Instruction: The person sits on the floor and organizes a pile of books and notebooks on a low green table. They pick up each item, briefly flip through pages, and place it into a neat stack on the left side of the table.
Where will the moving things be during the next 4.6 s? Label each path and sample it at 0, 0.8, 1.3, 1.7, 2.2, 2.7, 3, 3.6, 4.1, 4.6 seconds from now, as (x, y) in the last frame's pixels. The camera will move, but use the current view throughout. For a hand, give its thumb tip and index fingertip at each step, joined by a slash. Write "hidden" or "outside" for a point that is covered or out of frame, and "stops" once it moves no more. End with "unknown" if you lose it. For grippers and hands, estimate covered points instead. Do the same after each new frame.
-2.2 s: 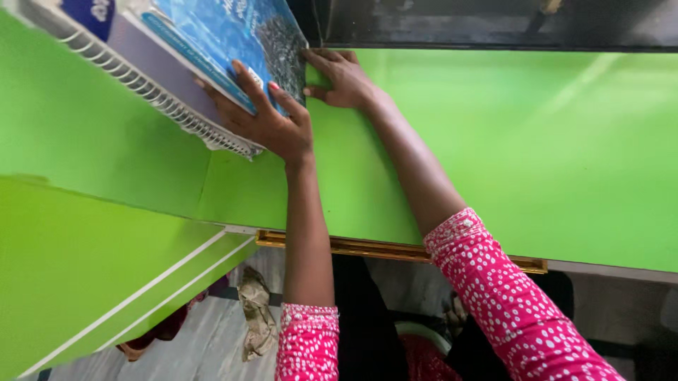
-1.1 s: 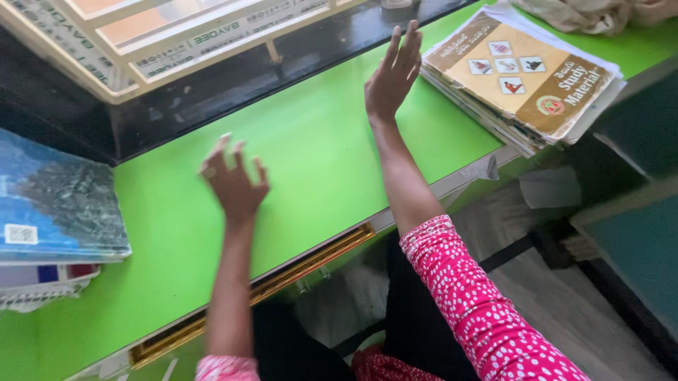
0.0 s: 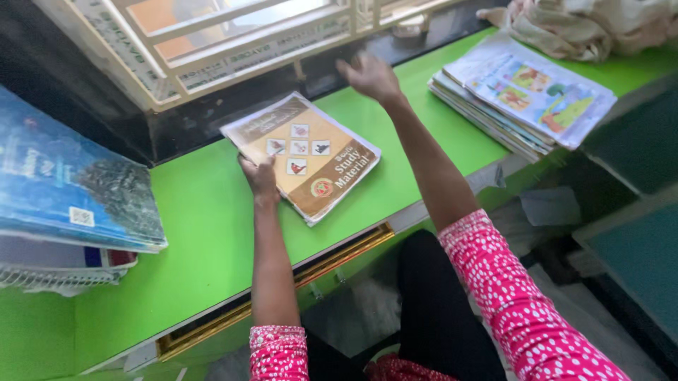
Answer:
brown Study Material book: (301, 155) (244, 139) (234, 145) (241, 153) (257, 168) (244, 155) (241, 146) (56, 182) (50, 192) (58, 197)
left hand: (274, 149)/(252, 135) (245, 174)/(231, 162) (226, 186)/(205, 170) (237, 192)/(228, 179) (231, 195)/(215, 181) (224, 177)/(209, 167) (222, 174)/(211, 167) (89, 211)/(60, 235) (76, 222)/(33, 237) (87, 229)/(39, 250)
right hand: (334, 67)/(357, 59) (303, 172)/(293, 145) (299, 158)/(291, 140) (290, 155)/(287, 143) (290, 164)/(284, 141) (291, 167)/(281, 152) (274, 161)/(267, 143) (151, 211)/(146, 189) (157, 196)/(146, 180) (163, 210)/(142, 184)

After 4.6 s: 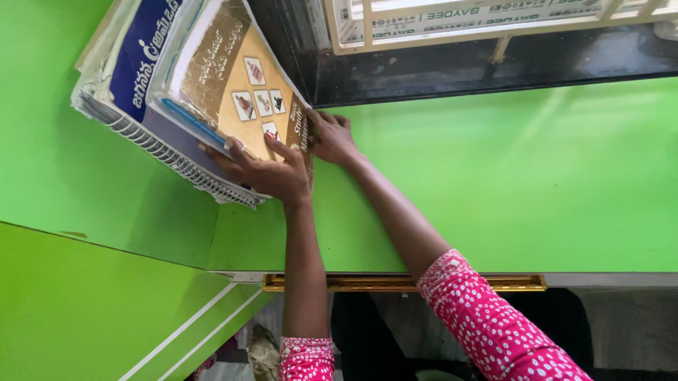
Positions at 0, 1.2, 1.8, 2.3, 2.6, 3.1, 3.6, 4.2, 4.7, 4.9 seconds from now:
brown Study Material book: (250, 93) (238, 91) (244, 99) (244, 97) (246, 98) (245, 100) (280, 131) stops
left hand: (264, 137)/(230, 142) (255, 130)/(197, 136) (242, 135)/(213, 126) (258, 132)/(215, 130) (262, 132)/(217, 136) (270, 142)/(232, 164) (388, 162)/(388, 157) (587, 150)/(579, 121) (619, 155)/(608, 136) (622, 156)/(618, 142)
right hand: (312, 140)/(307, 107) (285, 119)/(289, 95) (287, 117)/(288, 94) (299, 100)/(301, 89) (303, 98)/(305, 90) (308, 91)/(308, 87) (378, 96)/(375, 87) outside outside outside

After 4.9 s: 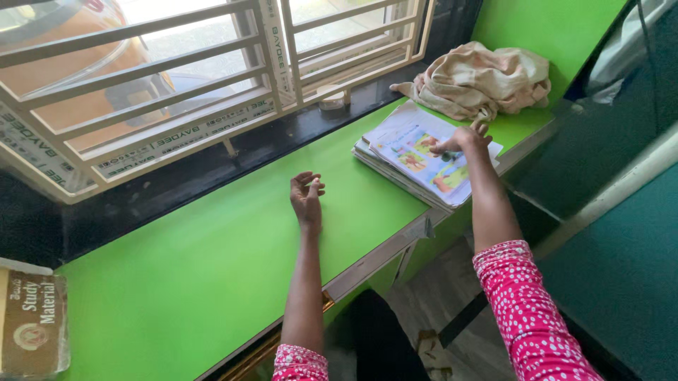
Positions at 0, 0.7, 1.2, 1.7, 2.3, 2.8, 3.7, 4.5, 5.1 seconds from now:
thin cartoon picture booklet: (426, 153) (313, 198) (120, 207) (4, 256) outside outside outside stops
left hand: (316, 180)/(310, 174) (280, 186)/(285, 172) (92, 225)/(81, 215) outside (8, 302)/outside (31, 301)/outside (69, 281)/(34, 263) (264, 193)/(249, 183) (298, 179)/(293, 168)
right hand: (433, 152)/(465, 126) (334, 186)/(341, 177) (207, 209)/(200, 199) (97, 262)/(96, 245) (62, 316)/(39, 284) (60, 309)/(43, 283) (94, 280)/(82, 264) (351, 150)/(358, 135) (387, 132)/(393, 130)

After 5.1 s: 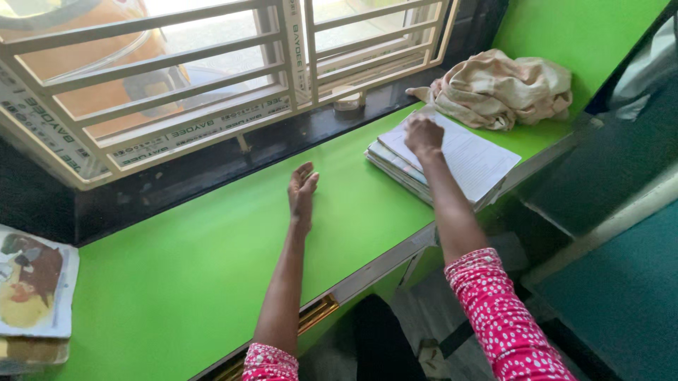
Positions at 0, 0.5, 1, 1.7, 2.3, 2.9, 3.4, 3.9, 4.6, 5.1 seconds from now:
white coverless book: (456, 157) (451, 146) (398, 148) (199, 172) outside outside outside stops
blue IDEAS textbook: hidden hidden (388, 150) (388, 150) (388, 150) (388, 150) (388, 150) (388, 150) (388, 150) (436, 168)
left hand: (318, 173)/(312, 162) (425, 124)/(393, 130) (373, 145)/(373, 143) (173, 223)/(169, 224) outside (8, 313)/outside (75, 281)/(58, 274) (75, 283)/(65, 270) (111, 263)/(95, 256) (354, 200)/(344, 188)
right hand: (409, 131)/(415, 129) (469, 136)/(490, 134) (410, 131)/(415, 130) (227, 209)/(229, 185) (53, 288)/(49, 251) (79, 268)/(73, 248) (112, 244)/(107, 226) (242, 187)/(245, 167) (441, 132)/(464, 123) (442, 144)/(457, 144)

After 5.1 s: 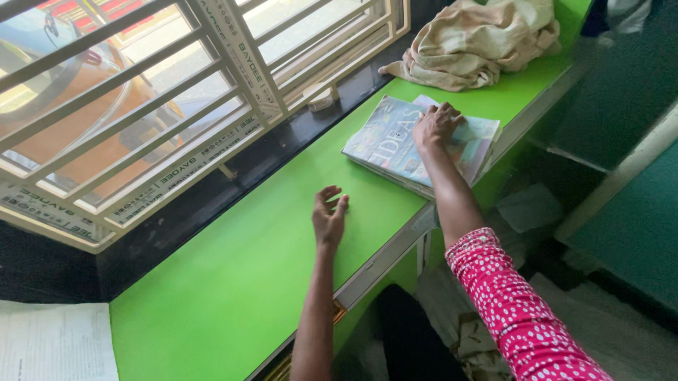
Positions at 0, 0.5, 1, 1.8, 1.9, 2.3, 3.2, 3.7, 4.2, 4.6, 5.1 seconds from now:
blue IDEAS textbook: (418, 143) (363, 189) (266, 215) (154, 244) (123, 251) outside (4, 354) outside stops
left hand: (342, 199)/(330, 190) (329, 194)/(323, 186) (226, 239)/(200, 228) (123, 309)/(100, 305) (90, 329)/(47, 337) outside outside (94, 358)/(58, 353) (116, 356)/(89, 344) (123, 352)/(103, 340) (188, 299)/(169, 290)
right hand: (422, 115)/(439, 111) (384, 148)/(394, 146) (293, 180)/(305, 171) (218, 253)/(216, 229) (189, 255)/(189, 227) (90, 347)/(91, 316) (96, 333)/(96, 318) (118, 318)/(114, 302) (244, 206)/(241, 198) (282, 181)/(281, 174) (298, 182)/(293, 163)

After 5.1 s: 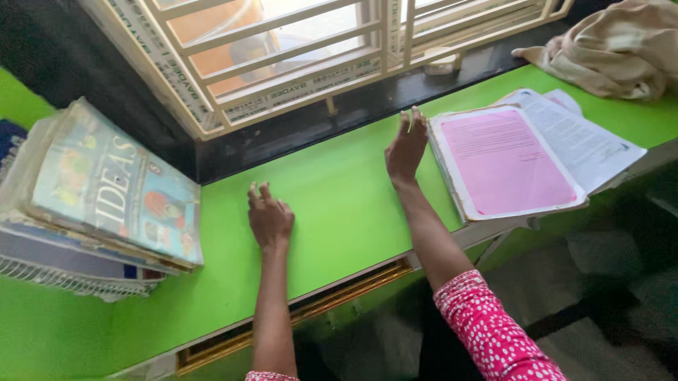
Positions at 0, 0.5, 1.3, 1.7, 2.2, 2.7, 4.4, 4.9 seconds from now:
pink book with white border: (503, 162) (514, 161) (301, 180) (262, 149) (209, 158) (124, 178) (171, 221) (174, 210)
left hand: (274, 203)/(263, 188) (290, 193)/(284, 182) (281, 187)/(263, 174) (240, 183)/(200, 164) (204, 210)/(183, 208) (174, 230)/(141, 235) (191, 225)/(145, 246) (243, 217)/(245, 203)
right hand: (403, 137)/(407, 116) (431, 138)/(455, 129) (372, 119)/(382, 128) (317, 161)/(310, 149) (268, 180)/(260, 166) (211, 195)/(207, 176) (244, 179)/(235, 185) unknown

